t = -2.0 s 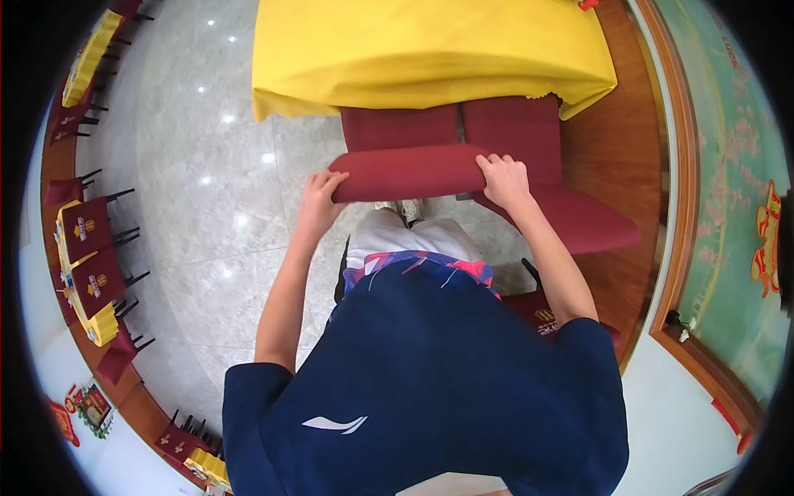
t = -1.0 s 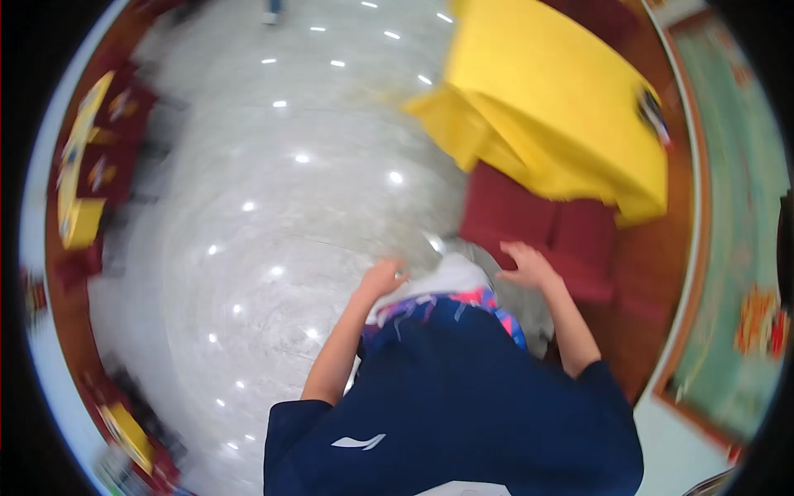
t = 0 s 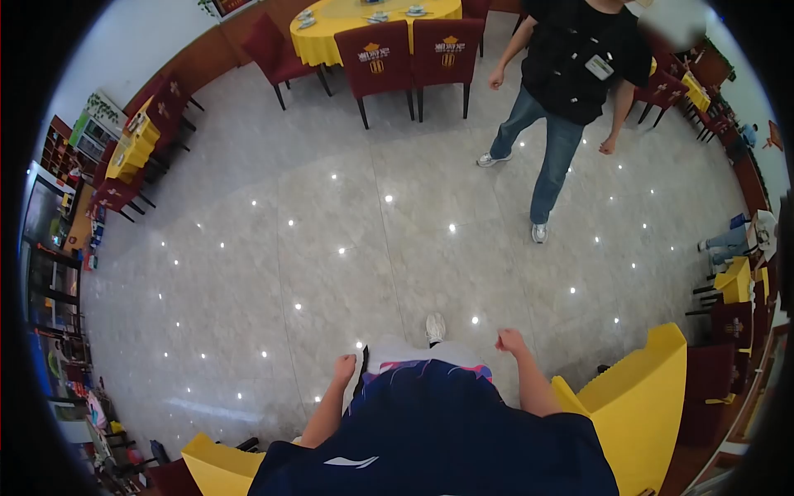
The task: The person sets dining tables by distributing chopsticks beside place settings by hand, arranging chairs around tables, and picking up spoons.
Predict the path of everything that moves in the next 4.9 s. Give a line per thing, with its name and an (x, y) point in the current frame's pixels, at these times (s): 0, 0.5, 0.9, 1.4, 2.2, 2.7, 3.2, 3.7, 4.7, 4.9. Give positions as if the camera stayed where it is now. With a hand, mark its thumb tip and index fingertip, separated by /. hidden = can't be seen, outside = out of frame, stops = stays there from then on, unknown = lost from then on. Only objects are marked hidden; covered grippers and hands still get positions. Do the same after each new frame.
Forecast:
red covered chair: (447, 56) (447, 56) (447, 56) (447, 56) (447, 56) (447, 56) (440, 43) (443, 39) (437, 21) (435, 18)
left hand: (353, 356)/(355, 365) (331, 339)/(333, 348) (284, 279)/(284, 285) (318, 157)/(318, 162) (414, 63)/(415, 67) (424, 17)/(419, 26) (431, 17)/(428, 23) (418, 12)/(415, 28) (416, 4)/(411, 16) (415, 3)/(411, 14)
right hand: (498, 329)/(497, 341) (436, 272)/(438, 281) (413, 242)/(416, 253) (448, 226)/(446, 233) (470, 75)/(469, 78) (489, 29)/(491, 38) (473, 15)/(470, 23) (471, 19)/(471, 25) (465, 7)/(465, 12) (463, 5)/(463, 10)

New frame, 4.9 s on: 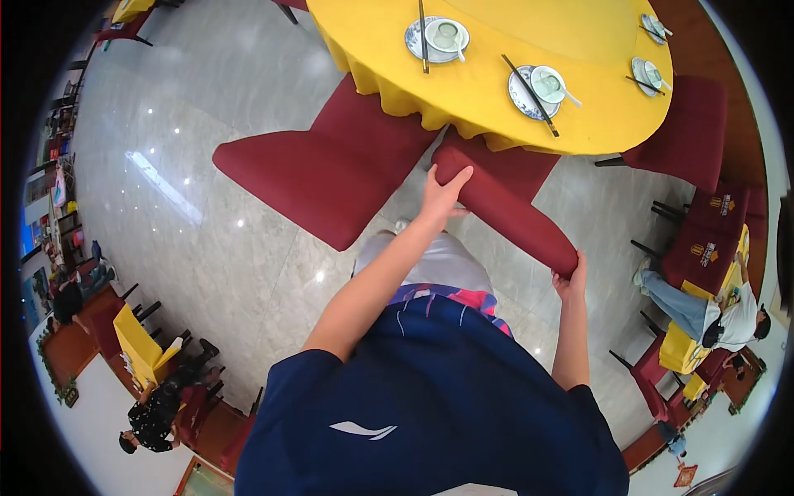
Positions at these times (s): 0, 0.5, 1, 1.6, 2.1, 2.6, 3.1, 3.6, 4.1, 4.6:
red covered chair: (325, 167) (325, 167) (322, 164) (352, 112) (353, 98) (352, 86) stops
left hand: (470, 169)/(446, 166) (245, 173)/(235, 161) (219, 139)/(229, 135) (265, 70)/(275, 71) (255, 56)/(265, 59) (162, 106)/(170, 105) (154, 49)/(161, 48) (173, 7)/(175, 9) outside unknown
right hand: (581, 248)/(564, 253) (468, 253)/(450, 252) (348, 211)/(343, 218) (416, 133)/(411, 144) (439, 137)/(427, 146) (320, 171)/(333, 151) (259, 35)/(284, 23) outside outside outside

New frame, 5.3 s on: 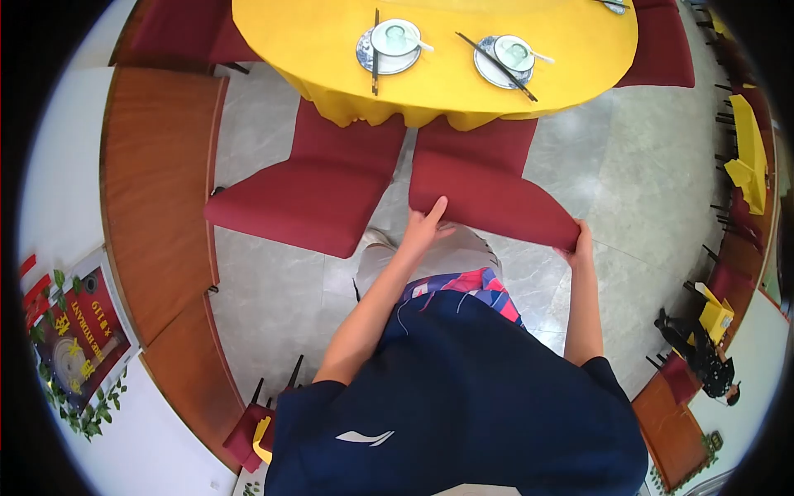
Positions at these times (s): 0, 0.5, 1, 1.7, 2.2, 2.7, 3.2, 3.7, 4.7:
red covered chair: (484, 188) (461, 161) stops
red covered chair: (316, 188) (316, 188) (328, 180) (315, 142) (290, 126) stops
left hand: (444, 197)/(441, 192) (271, 211)/(272, 198) (214, 199)/(217, 197) (222, 135)/(225, 132) (199, 136)/(207, 132) (136, 132)/(140, 129) (131, 54)/(128, 51) (157, 4)/(156, 4) outside
right hand: (577, 217)/(566, 218) (462, 240)/(451, 239) (361, 207)/(351, 210) (382, 146)/(376, 152) (393, 195)/(385, 191) (217, 174)/(225, 179) (163, 73)/(170, 71) (154, 27)/(156, 45) (147, 31)/(162, 41)

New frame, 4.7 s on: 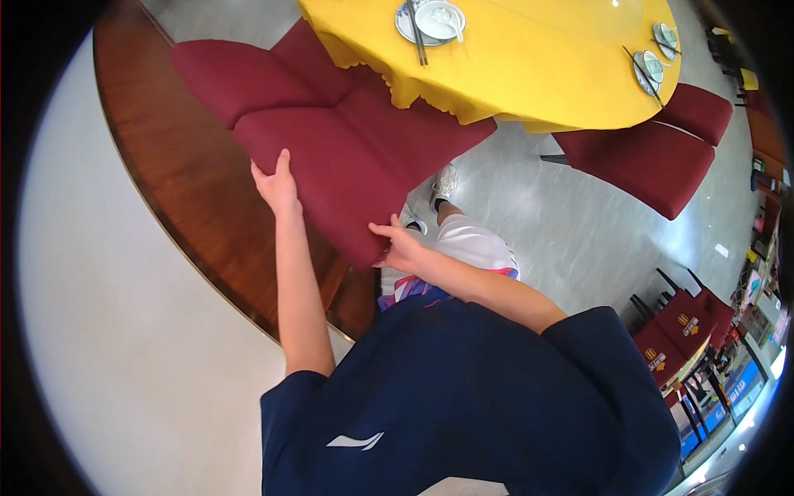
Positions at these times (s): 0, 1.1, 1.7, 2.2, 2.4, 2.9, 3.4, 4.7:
red covered chair: (354, 161) (384, 141) (390, 137) (407, 134) (409, 129) (379, 109) stops
red covered chair: (254, 74) (254, 74) (254, 74) (239, 69) (236, 68) (240, 53) (239, 48) (273, 28)
left hand: (284, 150)/(259, 153) (359, 101)/(335, 98) (364, 101)/(331, 96) (230, 119)/(243, 118) (194, 90)/(208, 86) (182, 43)/(183, 43) (190, 24)/(197, 20) (194, 8)/(207, 5)
right hand: (372, 226)/(391, 217) (445, 179)/(456, 185) (457, 178)/(463, 176) (459, 195)/(440, 192) (451, 184)/(450, 191) (198, 100)/(205, 56) (216, 88)/(230, 50) (191, 27)/(217, 1)

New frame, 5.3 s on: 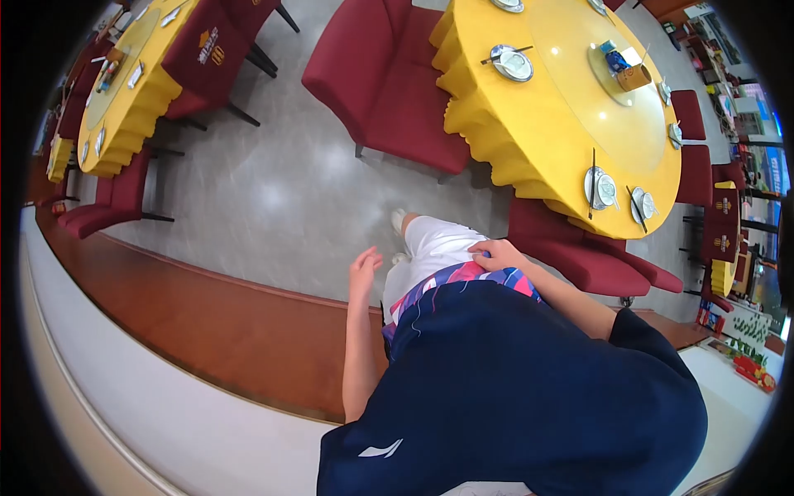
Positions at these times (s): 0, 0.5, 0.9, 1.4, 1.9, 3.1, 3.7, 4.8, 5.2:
red covered chair: (385, 93) (385, 93) (385, 93) (373, 67) (377, 63) (427, 71) (424, 35) (430, 33) (430, 33)
red covered chair: (407, 19) (407, 19) (407, 19) (407, 19) (407, 19) outside (433, 2) outside outside
left hand: (372, 255)/(375, 247) (282, 150)/(291, 147) (250, 92)/(259, 94) (287, 3)/(296, 9) outside outside outside stops
right hand: (475, 258)/(471, 251) (346, 135)/(350, 142) (352, 85)/(344, 106) (332, 56)/(329, 65) (347, 57)/(353, 71) (435, 65)/(427, 83) outside/(434, 9) (495, 55)/(492, 68) (484, 42)/(480, 41)

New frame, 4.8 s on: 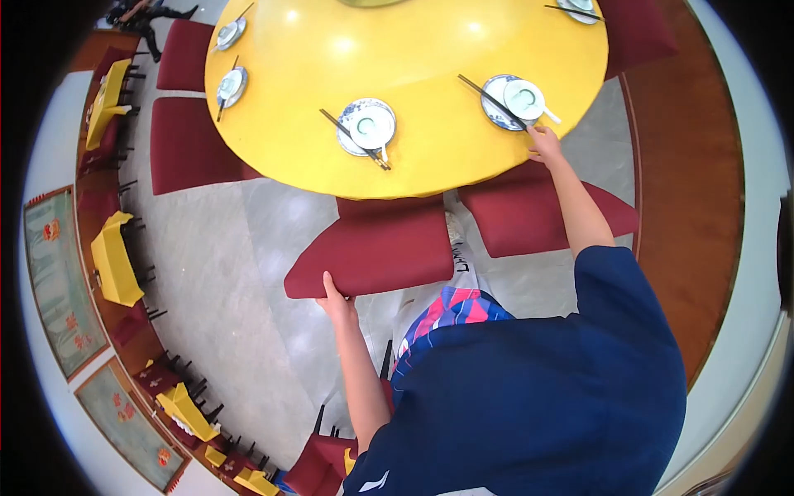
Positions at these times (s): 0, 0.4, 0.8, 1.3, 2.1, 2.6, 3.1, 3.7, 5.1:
pair of black chopsticks: (495, 103) (494, 113) (336, 260) (259, 341) (229, 306) (204, 285) (167, 290) (151, 255) (112, 167)
pair of black chopsticks: (355, 139) (355, 139) (355, 139) (355, 139) (349, 132) (266, 162) (169, 284) (152, 254) (114, 166)
pair of black chopsticks: (227, 88) (227, 88) (227, 88) (227, 88) (227, 88) (227, 88) (227, 88) (227, 88) (143, 158)
left hand: (326, 273)/(318, 275) (325, 273)/(314, 275) (276, 279)/(271, 251) (241, 334)/(246, 315) (234, 303)/(236, 295) (201, 278)/(205, 262) (158, 288)/(161, 272) (149, 252)/(154, 245) (108, 165)/(115, 156)
right hand: (526, 128)/(534, 128) (525, 144)/(520, 150) (370, 274)/(367, 279) (299, 368)/(304, 368) (375, 158)/(383, 162) (290, 204)/(288, 205) (185, 300)/(189, 300) (187, 171)/(197, 173) (116, 187)/(119, 187)

